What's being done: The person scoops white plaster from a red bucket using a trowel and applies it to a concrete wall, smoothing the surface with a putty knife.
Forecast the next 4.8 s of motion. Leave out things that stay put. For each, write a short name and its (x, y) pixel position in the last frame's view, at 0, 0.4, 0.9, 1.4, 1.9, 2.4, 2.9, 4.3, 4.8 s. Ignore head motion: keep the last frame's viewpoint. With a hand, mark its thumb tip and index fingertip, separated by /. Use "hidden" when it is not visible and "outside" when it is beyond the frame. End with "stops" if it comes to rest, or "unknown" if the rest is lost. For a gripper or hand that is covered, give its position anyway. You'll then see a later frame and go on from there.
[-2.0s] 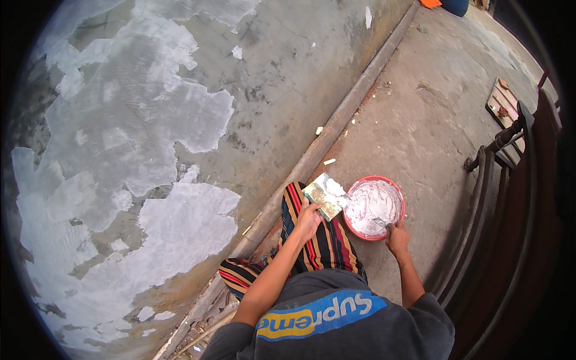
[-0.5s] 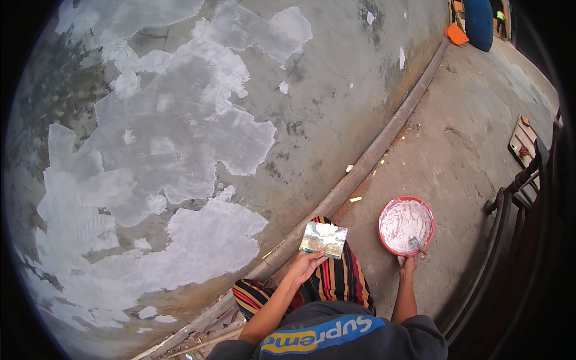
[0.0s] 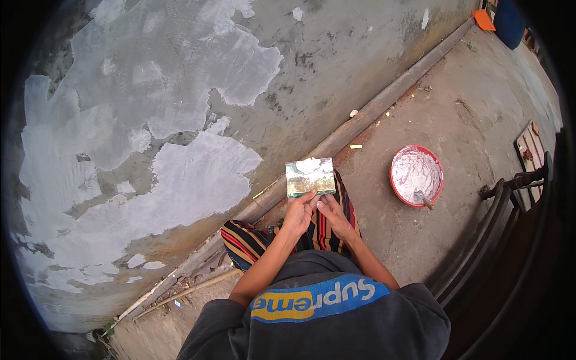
wide metal scraper with green grip: (311, 177) (318, 180) (381, 149) (392, 70) (385, 34) (376, 29) (347, 44) (360, 36) (367, 37)
left hand: (313, 191)/(311, 182) (316, 199)/(317, 193) (293, 147)/(303, 138) (282, 137)/(290, 123) (282, 140)/(287, 125) stops
right hand: (319, 201)/(315, 189) (325, 192)/(315, 195) (383, 158)/(384, 147) (389, 76)/(389, 70) (383, 37)/(385, 35) (372, 33)/(374, 32) (356, 49)/(354, 49) (366, 45)/(365, 41) (375, 43)/(373, 40)

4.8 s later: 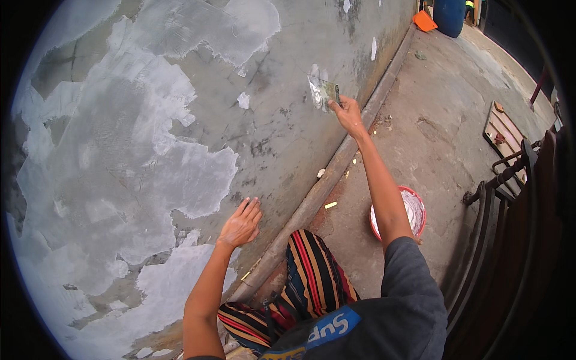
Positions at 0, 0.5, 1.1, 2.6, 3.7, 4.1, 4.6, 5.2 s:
wide metal scraper with green grip: (324, 93) (312, 97) (332, 83) (300, 85) (306, 50) (286, 95) (398, 192) (397, 217)
right hand: (333, 98)/(330, 95) (314, 111)/(312, 100) (335, 93)/(332, 89) (310, 95)/(307, 86) (313, 62)/(314, 52) (294, 100)/(291, 94) (398, 199)/(397, 193) (401, 226)/(399, 213)

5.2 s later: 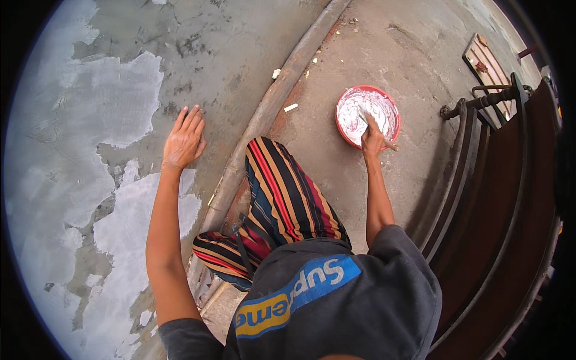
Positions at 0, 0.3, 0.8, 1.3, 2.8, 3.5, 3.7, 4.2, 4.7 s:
wide metal scraper with green grip: (365, 118) (369, 112) (367, 113) (369, 125) (352, 140) (351, 134) (353, 136) (354, 139) (359, 144)
left hand: (201, 139)/(201, 118) (201, 140)/(201, 120) (200, 137)/(198, 116) (203, 145)/(200, 125) (348, 135)/(346, 138) (348, 132)/(346, 133) (349, 134)/(347, 134) (349, 135)/(347, 135) (355, 140)/(356, 139)
right hand: (371, 128)/(367, 114) (373, 123)/(373, 112) (371, 125)/(372, 115) (373, 126)/(370, 115) (388, 148)/(387, 138) (385, 152)/(385, 146) (387, 150)/(387, 145) (384, 148)/(383, 142) (377, 142)/(378, 136)

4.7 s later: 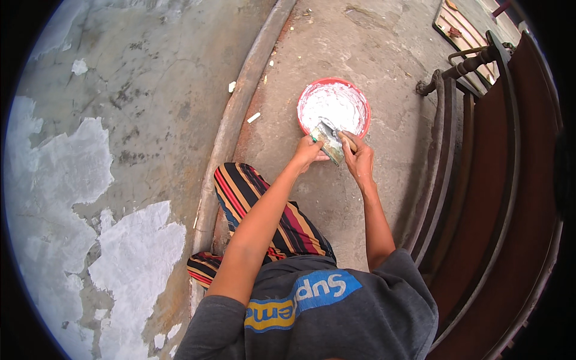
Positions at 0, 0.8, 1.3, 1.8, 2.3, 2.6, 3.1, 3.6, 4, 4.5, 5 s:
wide metal scraper with green grip: (328, 144) (319, 136) (310, 134) (312, 127) (309, 125) (318, 127) (309, 108) (295, 112) (294, 121) (272, 118) (199, 20)
narrow putty knife with wooden handle: (340, 134) (358, 137) (363, 132) (355, 132) (379, 130) (353, 130) (351, 151) (354, 142) (339, 144) (337, 151) (337, 151)
left hand: (322, 140)/(324, 139) (314, 130)/(313, 130) (306, 126)/(312, 125) (310, 118)/(318, 118) (308, 118)/(315, 117) (319, 119)/(326, 118) (296, 105)/(288, 96) (286, 115)/(273, 109) (284, 130)/(275, 120) (269, 136)/(268, 126) (164, 145)/(165, 128)
right hand: (343, 140)/(344, 132) (360, 143)/(362, 135) (370, 146)/(368, 137) (363, 146)/(365, 134) (384, 145)/(381, 140) (364, 140)/(354, 138) (360, 163)/(358, 157) (357, 153)/(361, 148) (337, 149)/(347, 141) (280, 137)/(277, 126) (202, 30)/(198, 29)

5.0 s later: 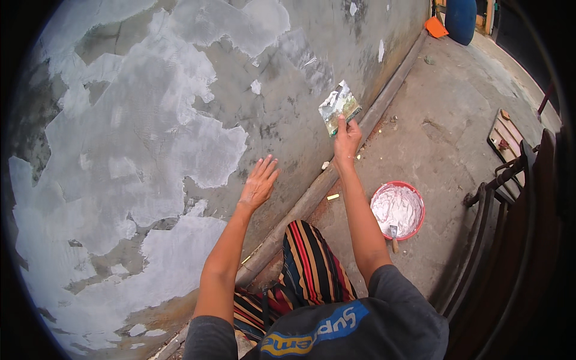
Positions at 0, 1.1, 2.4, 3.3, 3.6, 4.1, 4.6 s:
wide metal scraper with green grip: (340, 108) (275, 106) (328, 73) (334, 64) (304, 82) (314, 76) (338, 69)
right hand: (340, 117)/(336, 114) (278, 115)/(280, 105) (328, 82)/(330, 76) (338, 68)/(341, 65) (309, 96)/(309, 85) (315, 88)/(316, 78) (340, 74)/(340, 71)

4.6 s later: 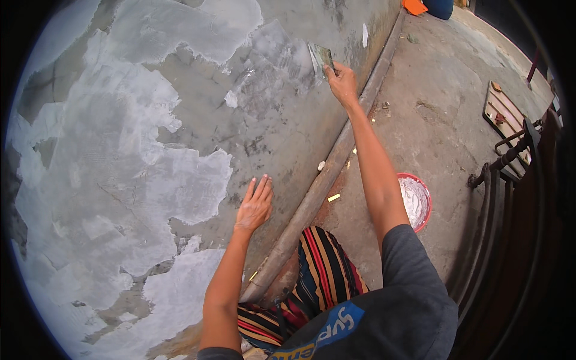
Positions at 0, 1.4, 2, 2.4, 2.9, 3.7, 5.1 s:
wide metal scraper with green grip: (321, 60) (322, 95) (305, 96) (333, 86) (335, 88) (331, 88) (294, 135)
right hand: (325, 66)/(324, 62) (325, 106)/(325, 100) (310, 108)/(309, 104) (335, 94)/(337, 85) (340, 97)/(339, 87) (335, 96)/(335, 87) (301, 152)/(295, 134)

